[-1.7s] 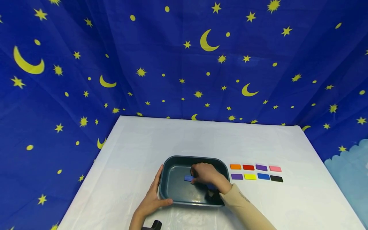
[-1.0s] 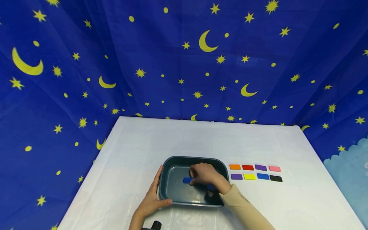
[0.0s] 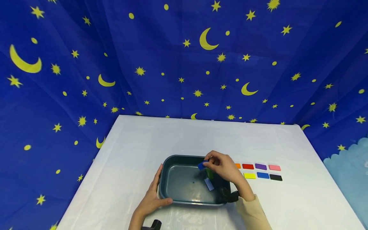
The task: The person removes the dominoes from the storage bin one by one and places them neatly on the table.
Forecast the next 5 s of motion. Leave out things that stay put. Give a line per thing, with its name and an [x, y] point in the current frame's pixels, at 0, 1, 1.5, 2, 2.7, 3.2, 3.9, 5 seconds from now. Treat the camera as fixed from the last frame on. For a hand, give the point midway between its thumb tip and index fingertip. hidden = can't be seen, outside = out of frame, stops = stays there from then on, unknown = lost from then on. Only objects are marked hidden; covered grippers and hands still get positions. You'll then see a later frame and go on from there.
dark blue domino: [202, 165] [236, 183] [237, 185] stops
light blue domino: [209, 184] [209, 184] [209, 184] [209, 184] [209, 184] [209, 184] [203, 182] [201, 184]
right hand: [203, 163] [239, 180] [241, 184] [243, 180] [207, 174] [206, 182] [204, 183] [204, 185]

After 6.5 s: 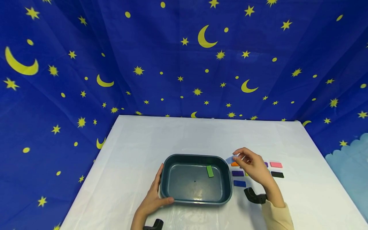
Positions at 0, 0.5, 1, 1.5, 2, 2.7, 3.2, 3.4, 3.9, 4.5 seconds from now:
light blue domino: [231, 160] [247, 169] [250, 177] [251, 179] stops
green domino: [210, 171] [210, 171] [210, 171] [210, 171] [210, 171] [210, 171] [210, 171] [209, 171] [208, 171] [199, 173]
right hand: [232, 158] [249, 166] [253, 174] [254, 177] [256, 180] [248, 170] [212, 165] [207, 171] [207, 173] [200, 173]

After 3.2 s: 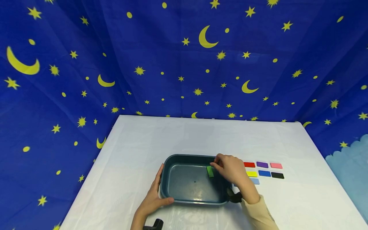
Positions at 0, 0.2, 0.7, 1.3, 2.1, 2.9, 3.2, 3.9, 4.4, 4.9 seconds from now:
green domino: [210, 172] [209, 172] [208, 171] [199, 173] [198, 177] [197, 173] [201, 168] [242, 165] [260, 175] [265, 182]
right hand: [213, 165] [207, 172] [208, 174] [201, 173] [201, 179] [200, 173] [204, 169] [243, 161] [263, 171] [268, 178]

